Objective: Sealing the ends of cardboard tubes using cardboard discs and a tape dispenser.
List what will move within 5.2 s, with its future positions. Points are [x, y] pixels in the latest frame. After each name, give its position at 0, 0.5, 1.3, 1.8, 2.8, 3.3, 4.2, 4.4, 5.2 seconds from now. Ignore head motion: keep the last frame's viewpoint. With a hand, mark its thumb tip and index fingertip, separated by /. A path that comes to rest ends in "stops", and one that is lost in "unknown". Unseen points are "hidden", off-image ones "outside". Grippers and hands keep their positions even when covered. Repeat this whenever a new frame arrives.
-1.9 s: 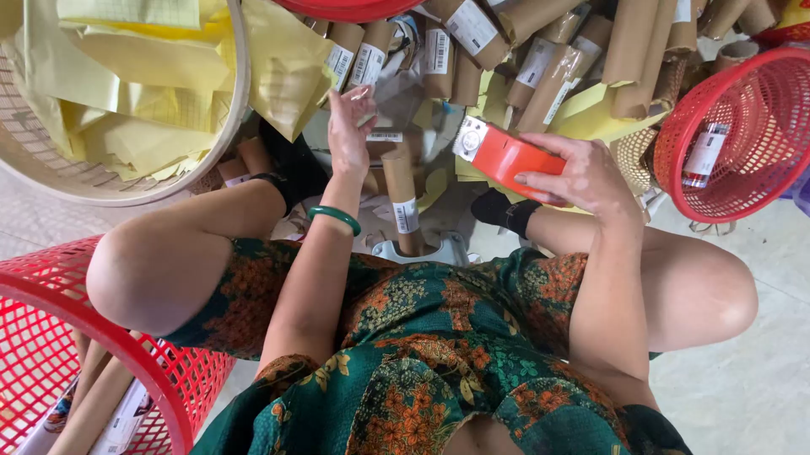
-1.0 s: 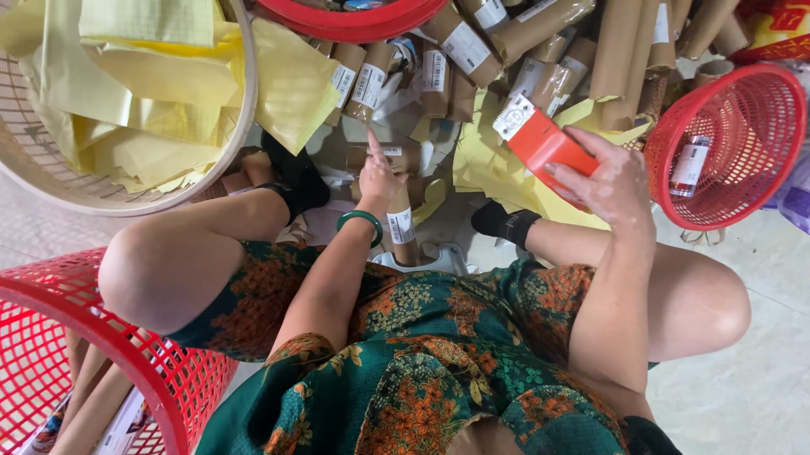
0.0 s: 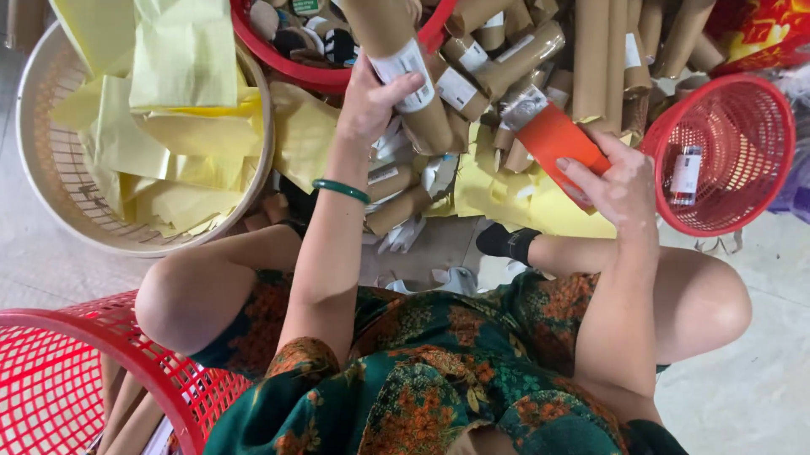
orange tape dispenser: [557, 142] [531, 147] [517, 149] [532, 144] [475, 159] [478, 162] [491, 161] [507, 142] [503, 128]
short cardboard tube with label: [400, 66] [396, 143] [409, 131] [414, 118] [410, 133] [420, 138] [387, 146] [393, 117] hidden
left hand: [417, 80]/[402, 37] [412, 157]/[386, 130] [415, 159]/[405, 122] [394, 98]/[440, 140] [384, 124]/[368, 103] [439, 129]/[427, 112] [409, 158]/[377, 119] [364, 119]/[339, 113] [446, 77]/[436, 61]
right hand: [562, 163]/[579, 131] [540, 172]/[555, 134] [536, 175]/[541, 134] [564, 182]/[564, 133] [481, 176]/[488, 142] [459, 197]/[468, 154] [489, 179]/[500, 144] [506, 168]/[522, 137] [502, 150]/[521, 120]

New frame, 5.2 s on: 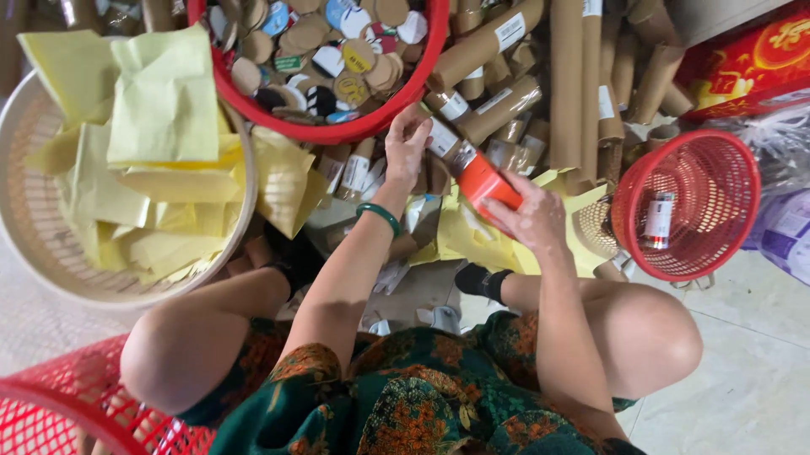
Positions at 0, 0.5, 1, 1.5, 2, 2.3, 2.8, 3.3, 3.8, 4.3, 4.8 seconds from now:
orange tape dispenser: [483, 181] [491, 177] [514, 168] [497, 163] [476, 187] [469, 189] [471, 190] [472, 192] [468, 184] [464, 182] [458, 167]
long cardboard tube with label: [489, 43] [487, 37] [444, 96] [347, 252] [350, 223] [364, 221] [380, 203] [369, 180] [371, 162] [375, 143] [372, 164]
left hand: [428, 124]/[418, 108] [440, 90]/[418, 95] [364, 177]/[346, 171] [357, 198]/[319, 158] [398, 199]/[359, 146] [396, 204]/[375, 160] [412, 210]/[397, 149] [404, 192]/[364, 113] [401, 176]/[371, 121] [397, 169]/[376, 105] [365, 88]/[361, 64]
right hand: [484, 203]/[501, 172] [493, 201]/[507, 167] [508, 192]/[535, 164] [498, 181]/[515, 154] [483, 207]/[496, 175] [482, 212]/[492, 180] [482, 212]/[492, 179] [480, 211]/[492, 178] [479, 208]/[489, 176] [472, 204]/[483, 173] [468, 193]/[480, 158]

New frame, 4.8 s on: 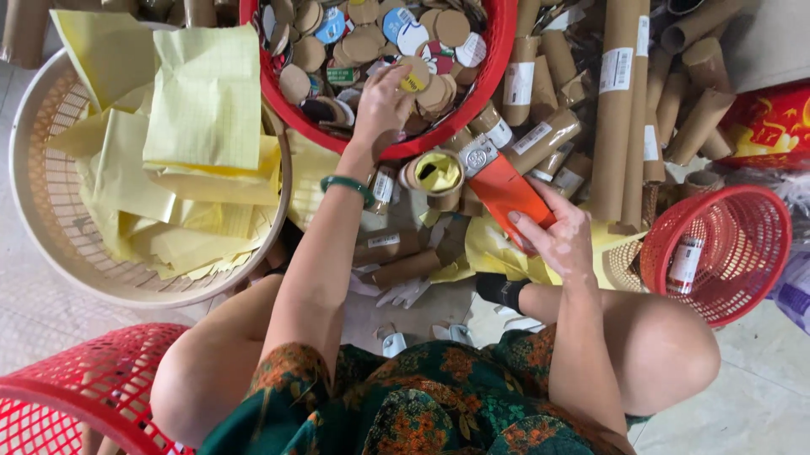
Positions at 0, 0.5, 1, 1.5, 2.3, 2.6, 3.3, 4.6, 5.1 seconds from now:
orange tape dispenser: [504, 187] [520, 187] [546, 214] [555, 230] [553, 233] [550, 233] [506, 239] [502, 206] [520, 195]
long cardboard tube with label: [440, 179] [440, 179] [440, 179] [440, 179] [440, 179] [440, 179] hidden [418, 157] [417, 159]
brown and yellow cardboard disc: [411, 73] [410, 68] [392, 108] [433, 176] [434, 174] [431, 172] hidden [419, 146] [425, 146]
left hand: [411, 92]/[409, 66] [416, 91]/[393, 35] [405, 133]/[364, 70] [430, 196]/[416, 116] [415, 145]/[417, 134] [413, 146]/[418, 133] [426, 157]/[447, 162] [443, 140]/[399, 107] [428, 181]/[416, 96]
right hand: [512, 216]/[527, 180] [528, 218]/[543, 182] [557, 248]/[578, 206] [565, 266]/[586, 220] [565, 271]/[583, 224] [563, 273]/[582, 225] [539, 296]/[549, 224] [475, 244]/[494, 186] [544, 233]/[547, 186]

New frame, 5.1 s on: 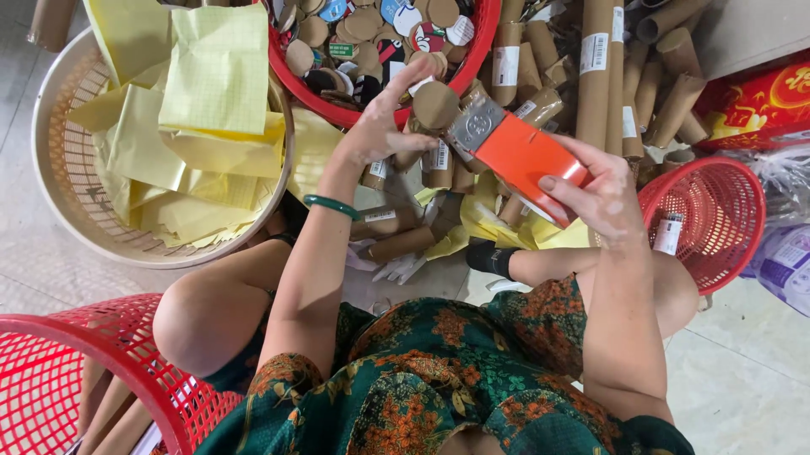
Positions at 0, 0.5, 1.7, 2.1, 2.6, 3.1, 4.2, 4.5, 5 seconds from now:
orange tape dispenser: [519, 152] [593, 97] [556, 122] [546, 129] [548, 128] [548, 128] [509, 147] [541, 141] [496, 141]
long cardboard tube with label: [424, 126] [488, 102] [392, 122] [405, 127] [405, 119] [405, 117] [418, 119] stops
brown and yellow cardboard disc: [434, 105] hidden [391, 99] [408, 105] [401, 96] [401, 93] [422, 90] [429, 88] [429, 88]
left hand: [435, 145]/[425, 63] [497, 88]/[452, 31] [415, 142]/[377, 100] [424, 146]/[390, 103] [425, 137]/[397, 104] [425, 139]/[395, 99] [420, 92]/[432, 90] [383, 52]/[387, 53] [397, 78]/[397, 67]
right hand: [541, 183]/[543, 144] [606, 134]/[613, 91] [580, 145]/[584, 113] [569, 152]/[576, 116] [571, 154]/[579, 115] [570, 155]/[578, 116] [548, 186]/[549, 130] [590, 176]/[576, 122] [514, 161]/[510, 121]

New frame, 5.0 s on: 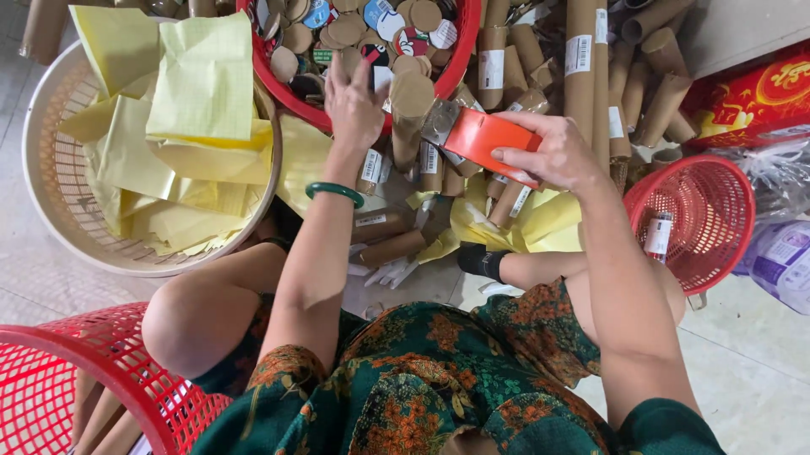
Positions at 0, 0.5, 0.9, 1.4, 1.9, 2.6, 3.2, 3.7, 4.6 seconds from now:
orange tape dispenser: [481, 139] [488, 147] [468, 175] [484, 165] [490, 160] [543, 143] [516, 145] [512, 145] [493, 140]
long cardboard tube with label: [408, 124] [408, 117] [397, 127] [404, 137] [399, 177] [407, 122] [389, 126] [380, 117] [426, 99]
brown and yellow cardboard disc: [411, 94] [412, 104] [403, 114] [412, 122] [400, 201] hidden hidden hidden hidden
left hand: [382, 80]/[382, 70] [428, 97]/[413, 74] [424, 113]/[404, 88] [439, 137]/[397, 99] [381, 158]/[406, 161] [417, 142]/[401, 96] [410, 155]/[379, 130] [401, 152]/[361, 131] [401, 158]/[370, 101]
right hand: [499, 158]/[494, 119] [468, 184]/[473, 135] [477, 198]/[490, 163] [494, 189]/[503, 156] [497, 180]/[511, 147] [546, 159]/[562, 131] [521, 166]/[540, 133] [516, 168]/[533, 137] [495, 165]/[512, 134]

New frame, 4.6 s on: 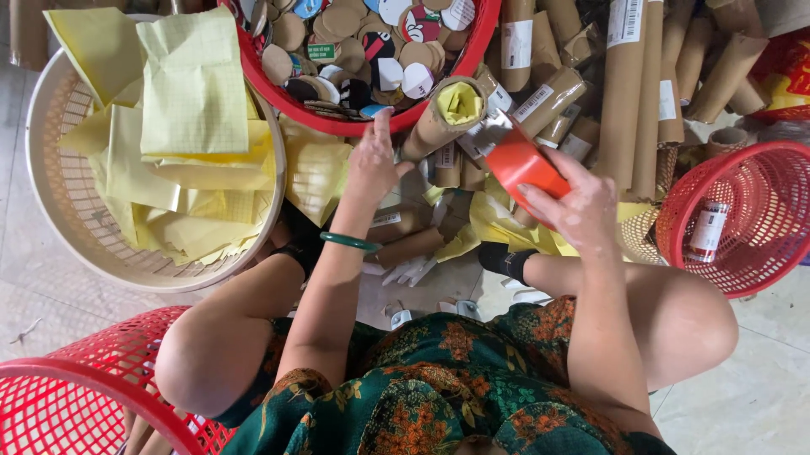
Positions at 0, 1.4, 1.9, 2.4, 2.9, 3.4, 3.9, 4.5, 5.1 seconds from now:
orange tape dispenser: [516, 158] [489, 157] [486, 165] [493, 164] [535, 170] [571, 201] [532, 194] [497, 180] [526, 162]
long cardboard tube with label: [440, 121] [440, 121] [420, 155] [418, 158] [418, 151] [418, 151] [418, 151] [423, 143] [421, 125]
white cardboard disc with lettering: [416, 80] [427, 106] [421, 112] [419, 116] [422, 115] [422, 115] [422, 115] [425, 117] [422, 91]
left hand: [415, 169]/[378, 109] [414, 90]/[414, 82] [437, 139]/[408, 85] [438, 147]/[402, 83] [427, 104]/[400, 61] [376, 29]/[382, 35] [356, 52]/[358, 54] [470, 114]/[419, 83] [441, 138]/[409, 68]
right hand: [518, 188]/[539, 149] [489, 194]/[514, 151] [487, 196]/[511, 154] [494, 196]/[518, 155] [552, 228]/[573, 164] [607, 255]/[613, 190] [553, 225]/[561, 180] [502, 204]/[515, 155] [531, 194]/[552, 146]

